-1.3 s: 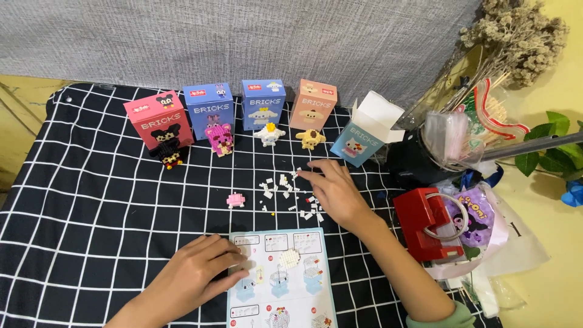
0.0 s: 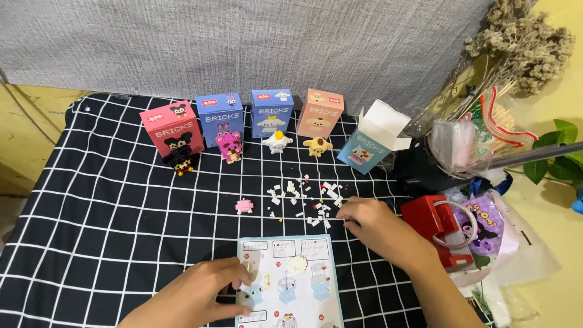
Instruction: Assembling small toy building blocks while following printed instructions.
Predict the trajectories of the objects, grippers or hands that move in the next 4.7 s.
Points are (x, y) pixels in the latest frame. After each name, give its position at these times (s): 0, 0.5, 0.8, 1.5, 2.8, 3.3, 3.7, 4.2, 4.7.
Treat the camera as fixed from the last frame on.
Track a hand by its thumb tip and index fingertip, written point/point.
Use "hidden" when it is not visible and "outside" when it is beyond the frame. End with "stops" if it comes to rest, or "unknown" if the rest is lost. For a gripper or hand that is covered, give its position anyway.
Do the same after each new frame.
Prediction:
tiny white building brick: (345, 220) hidden hidden hidden hidden hidden (241, 263) (243, 262) hidden
left hand: (249, 317)/(249, 290) (244, 315)/(249, 251) (243, 324)/(243, 272) (237, 308)/(249, 302) (238, 253)/(248, 245) (238, 262)/(246, 254) (243, 273)/(249, 256) stops
right hand: (348, 222)/(337, 226) (300, 292)/(289, 269) (287, 288)/(268, 272) (282, 287)/(256, 277) (252, 268)/(241, 268) (253, 269)/(242, 269) (259, 265)/(251, 272) (257, 266)/(258, 273) (345, 213)/(336, 201)

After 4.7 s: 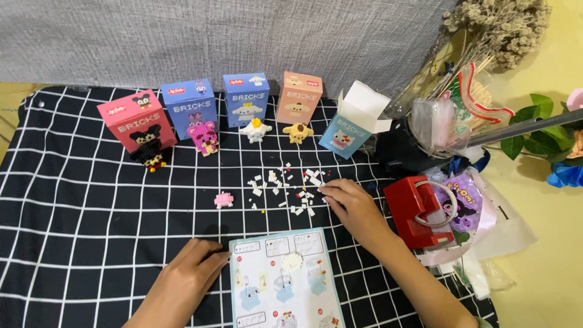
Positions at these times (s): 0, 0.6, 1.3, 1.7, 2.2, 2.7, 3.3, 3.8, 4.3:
left hand: (225, 268)/(228, 251) (224, 266)/(227, 253) (225, 267)/(227, 252) (226, 267)/(228, 253) (226, 268)/(230, 252) (226, 267)/(230, 250) (226, 267)/(230, 251) (221, 256)/(228, 238) (221, 255)/(228, 239)
right hand: (327, 200)/(318, 188) (332, 179)/(324, 167) (330, 198)/(327, 190) (327, 186)/(320, 175) (316, 187)/(316, 180) (314, 185)/(307, 177) (306, 193)/(304, 186) (315, 187)/(307, 181) (305, 217)/(297, 209)

